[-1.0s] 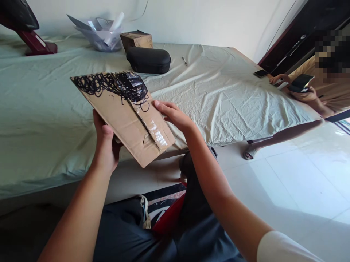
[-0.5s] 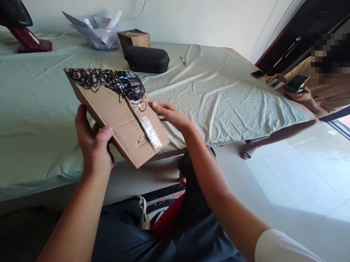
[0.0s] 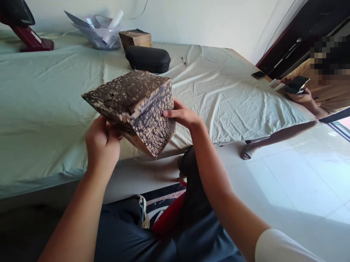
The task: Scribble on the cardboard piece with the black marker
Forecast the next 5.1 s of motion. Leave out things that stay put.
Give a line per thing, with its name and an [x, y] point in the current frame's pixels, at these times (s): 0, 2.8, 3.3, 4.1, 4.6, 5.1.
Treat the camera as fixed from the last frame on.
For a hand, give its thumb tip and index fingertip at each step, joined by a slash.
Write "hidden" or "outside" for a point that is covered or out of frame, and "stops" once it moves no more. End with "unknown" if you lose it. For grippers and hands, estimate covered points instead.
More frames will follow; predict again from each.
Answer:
scribbled cardboard box: [135, 109] [142, 112] [147, 127] [111, 119] [118, 125] [132, 123]
black marker: hidden hidden hidden [161, 112] [170, 112] [184, 88]
left hand: [120, 129]/[118, 124] [137, 132]/[119, 102] [150, 136]/[138, 120] [87, 119]/[103, 104] [98, 123]/[106, 107] unknown
right hand: [161, 113]/[154, 101] [166, 86]/[157, 96] unknown

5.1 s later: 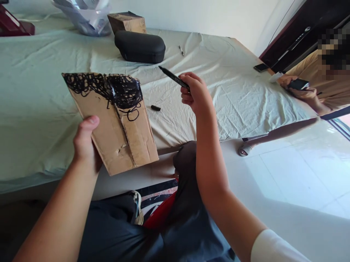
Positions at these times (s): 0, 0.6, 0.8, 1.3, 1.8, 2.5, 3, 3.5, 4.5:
scribbled cardboard box: [113, 120] [132, 119] [130, 119] [132, 119] [133, 120] [135, 121] [136, 122] [131, 121] [115, 114]
black marker: [176, 79] [142, 62] [119, 69] [136, 86] [142, 86] [149, 90] [178, 68] [178, 86] [165, 111]
right hand: [177, 73]/[180, 79] [128, 24]/[133, 46] [111, 56]/[111, 64] [112, 76]/[125, 83] [121, 68]/[134, 85] [134, 70]/[136, 89] [209, 45]/[174, 55] [176, 85]/[175, 79] [170, 114]/[166, 112]

